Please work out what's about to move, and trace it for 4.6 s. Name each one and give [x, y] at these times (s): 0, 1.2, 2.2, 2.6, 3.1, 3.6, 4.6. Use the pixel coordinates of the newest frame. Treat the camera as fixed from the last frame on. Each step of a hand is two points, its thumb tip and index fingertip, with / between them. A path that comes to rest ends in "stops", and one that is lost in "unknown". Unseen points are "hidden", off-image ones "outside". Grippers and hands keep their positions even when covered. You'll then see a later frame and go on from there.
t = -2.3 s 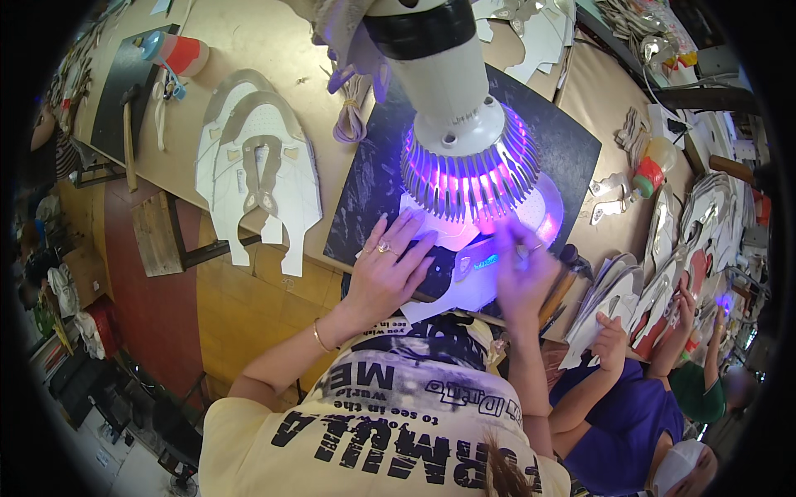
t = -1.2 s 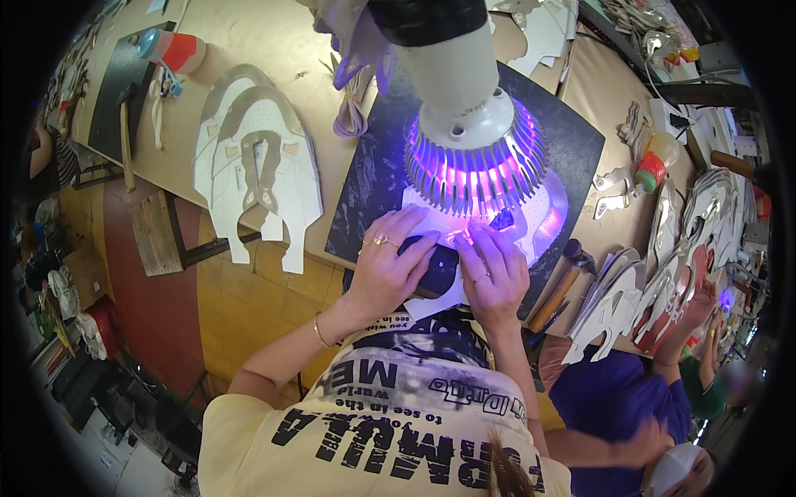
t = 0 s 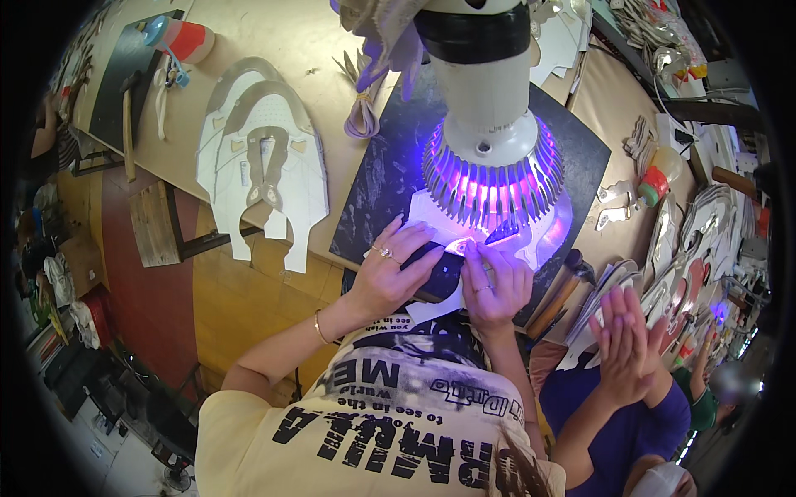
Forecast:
white shoe upper with grey edging: [504, 239] [520, 234] [507, 221] stops
silver U-shaped trim piece: [460, 245] [488, 242] [511, 215] stops
left hand: [425, 266]/[438, 249] [474, 225]/[488, 200] [495, 247]/[500, 219] [491, 249]/[503, 207] [484, 248]/[493, 206] [483, 249]/[498, 208] [484, 249]/[500, 208]
right hand: [466, 261]/[469, 243] [489, 253]/[494, 238] [522, 208]/[528, 200] [524, 204]/[529, 198] [522, 213]/[531, 205] [520, 209]/[529, 206] [516, 238]/[522, 205]

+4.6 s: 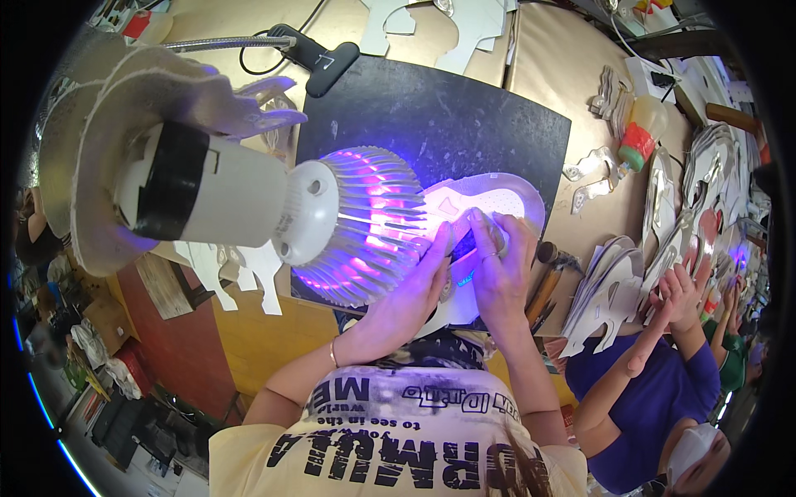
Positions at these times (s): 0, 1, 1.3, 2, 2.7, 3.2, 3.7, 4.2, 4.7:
white shoe upper with grey edging: [463, 231] [469, 231] [481, 227] [481, 238] [477, 238] [477, 248] [487, 242] [480, 246] [486, 236]
silver U-shaped trim piece: [468, 221] [472, 219] hidden hidden hidden hidden hidden [459, 268] [455, 261]
left hand: [445, 268]/[448, 224] [446, 279]/[450, 243] [442, 280]/[445, 253] [434, 280]/[436, 260] [434, 284]/[440, 266] [420, 293]/[426, 269] [402, 286]/[417, 257] [405, 268]/[433, 238] [438, 278]/[449, 261]
right hand: [481, 247]/[476, 213] [476, 254]/[460, 224] [473, 256]/[456, 227] [472, 271]/[449, 243] [472, 267]/[448, 242] [466, 273]/[449, 249] [452, 281]/[439, 261] [472, 258]/[474, 256] [456, 263]/[457, 241]

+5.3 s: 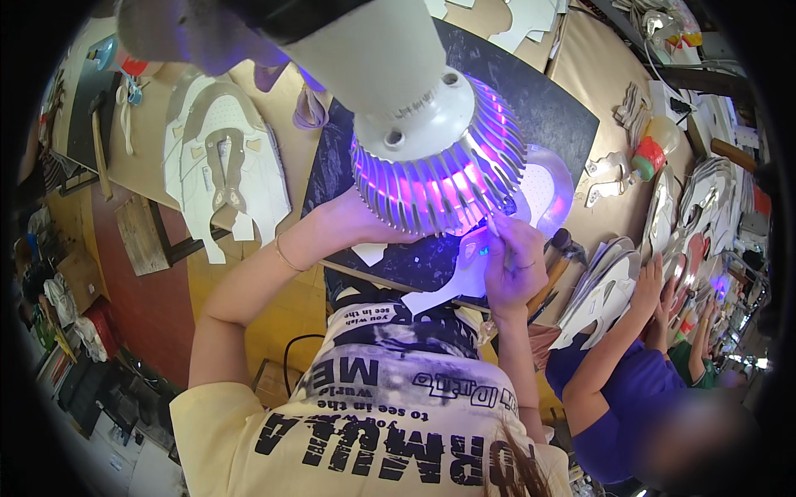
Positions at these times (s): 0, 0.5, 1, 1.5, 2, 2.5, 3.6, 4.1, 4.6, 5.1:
white shoe upper with grey edging: [491, 229] [507, 221] [512, 222] [512, 222] [509, 218] [504, 211] [500, 188] [458, 214] stops
silver U-shaped trim piece: [489, 226] hidden hidden hidden hidden [509, 199] hidden [439, 201] hidden hidden
left hand: [451, 216]/[484, 191] [451, 211]/[484, 188] [439, 218]/[474, 191] [434, 224]/[470, 192] [432, 227]/[470, 190] [440, 231]/[480, 184] [503, 105]/[502, 87] [417, 232]/[404, 189] [434, 240]/[436, 197] [435, 237]/[438, 197]
right hand: [490, 230]/[495, 222] [473, 250]/[473, 228] [474, 247]/[471, 224] [470, 254]/[466, 227] [465, 256]/[466, 229] [438, 269]/[461, 222] [560, 252]/[584, 236] [471, 174]/[472, 143] [469, 202]/[472, 179] [465, 217]/[469, 193]

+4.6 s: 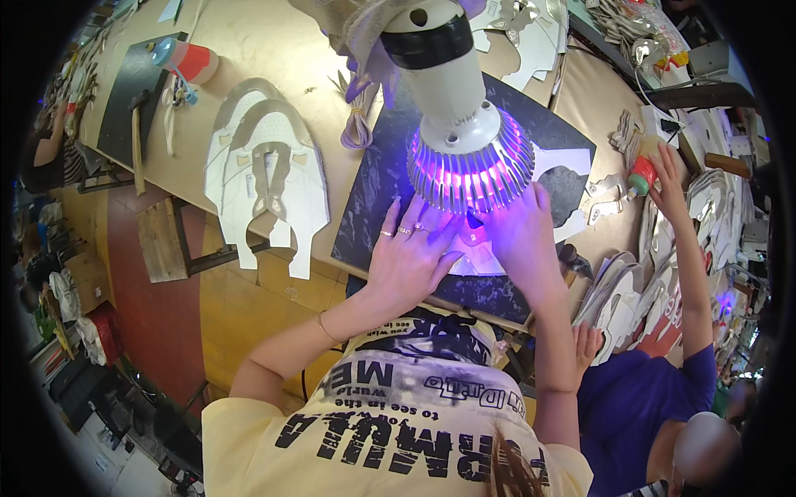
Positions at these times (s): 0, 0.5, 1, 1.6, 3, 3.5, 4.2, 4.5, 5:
white shoe upper with grey edging: [479, 230] [476, 232] [473, 237] [473, 235] [498, 200] [497, 197] [482, 186] [480, 182] [493, 188]
silver U-shaped trim piece: hidden hidden hidden hidden [489, 227] [479, 225] [479, 218] [479, 215] [479, 210]
left hand: [456, 254]/[458, 216] [456, 251]/[459, 216] [456, 252]/[457, 221] [455, 255]/[449, 226] [468, 249]/[480, 198] [464, 250]/[464, 204] [451, 240]/[457, 194] [454, 237]/[460, 192] [462, 243]/[464, 198]
right hand: [486, 220]/[489, 200] [483, 234]/[486, 213] [477, 222]/[490, 217] [473, 217]/[488, 211] [493, 208]/[501, 201] [495, 209]/[499, 199] [480, 210]/[484, 198] [476, 217]/[479, 202] [500, 205]/[500, 199]

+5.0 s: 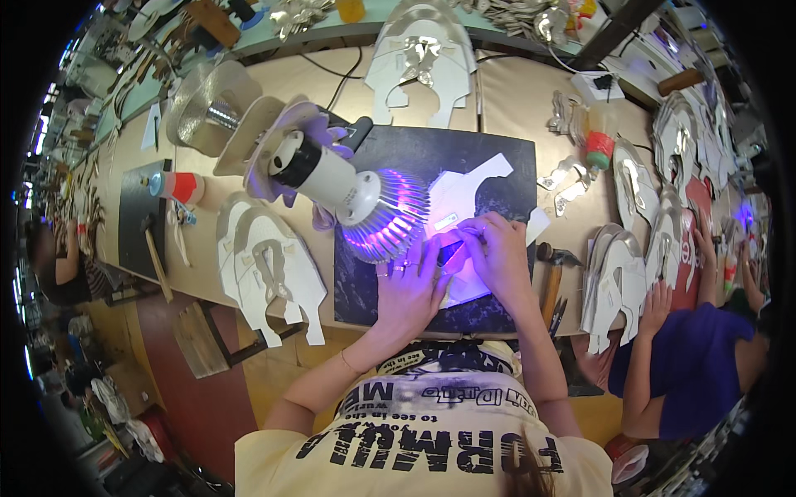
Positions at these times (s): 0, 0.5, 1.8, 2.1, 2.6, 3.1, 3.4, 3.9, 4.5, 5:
silver U-shaped trim piece: [448, 245] [450, 249] [465, 239] [465, 234] [464, 234] [466, 227] [465, 226] hidden hidden hidden
left hand: [445, 278]/[433, 239] [448, 284]/[436, 242] [458, 283]/[456, 234] [465, 278]/[461, 232] [465, 274]/[454, 232] [461, 271]/[458, 224] [457, 272]/[458, 227] [458, 269]/[454, 226] stops
right hand: [463, 235]/[463, 229] [464, 235]/[465, 228] [473, 232]/[478, 226] [473, 230]/[478, 225] [469, 230]/[472, 228] [471, 228]/[473, 219] [472, 231]/[471, 219] [473, 233]/[470, 220] [473, 238]/[469, 215] [473, 236]/[469, 211]

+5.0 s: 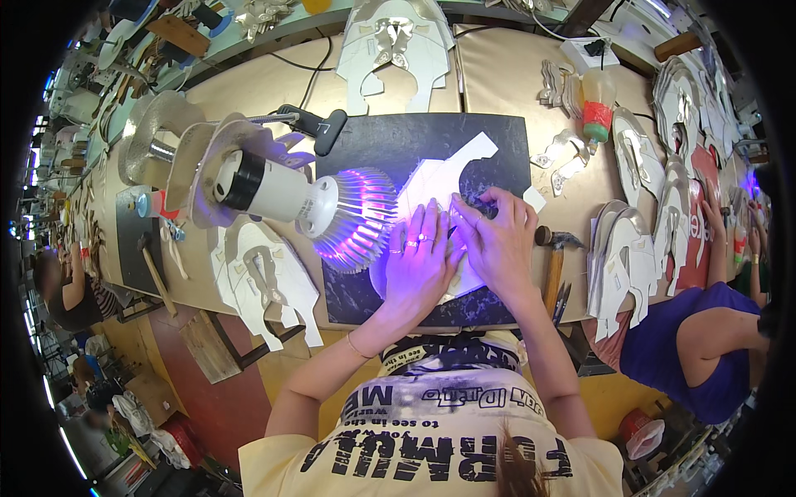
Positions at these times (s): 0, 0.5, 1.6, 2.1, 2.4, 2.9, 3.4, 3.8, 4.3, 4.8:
white shoe upper with grey edging: [440, 211] [437, 223] [451, 229] [438, 227] [435, 225] [452, 217] [457, 211] [452, 210] [444, 206] [441, 212]
silver U-shaped trim piece: hidden [425, 250] hidden [423, 246] [416, 236] [434, 201] [436, 191] stops
claw hammer with wooden handle: [553, 267] [553, 267] [553, 267] [553, 267] [553, 267] [553, 267] [556, 267] [533, 264] [519, 232] [476, 207]
left hand: [453, 253]/[442, 214] [418, 276]/[410, 233] [457, 226]/[452, 187] [383, 271]/[354, 238] [370, 251]/[360, 231] [402, 166]/[389, 135] [469, 262]/[481, 227] [470, 261]/[471, 222] [470, 263]/[471, 229] [448, 286]/[432, 248]
right hand: [464, 224]/[458, 198] [447, 237]/[449, 201] [574, 211]/[581, 204] [537, 156]/[543, 138] [460, 174]/[453, 149] [523, 198]/[528, 200] [547, 258]/[561, 263] [528, 270]/[534, 247] [515, 241]/[516, 212] [487, 215]/[481, 184]

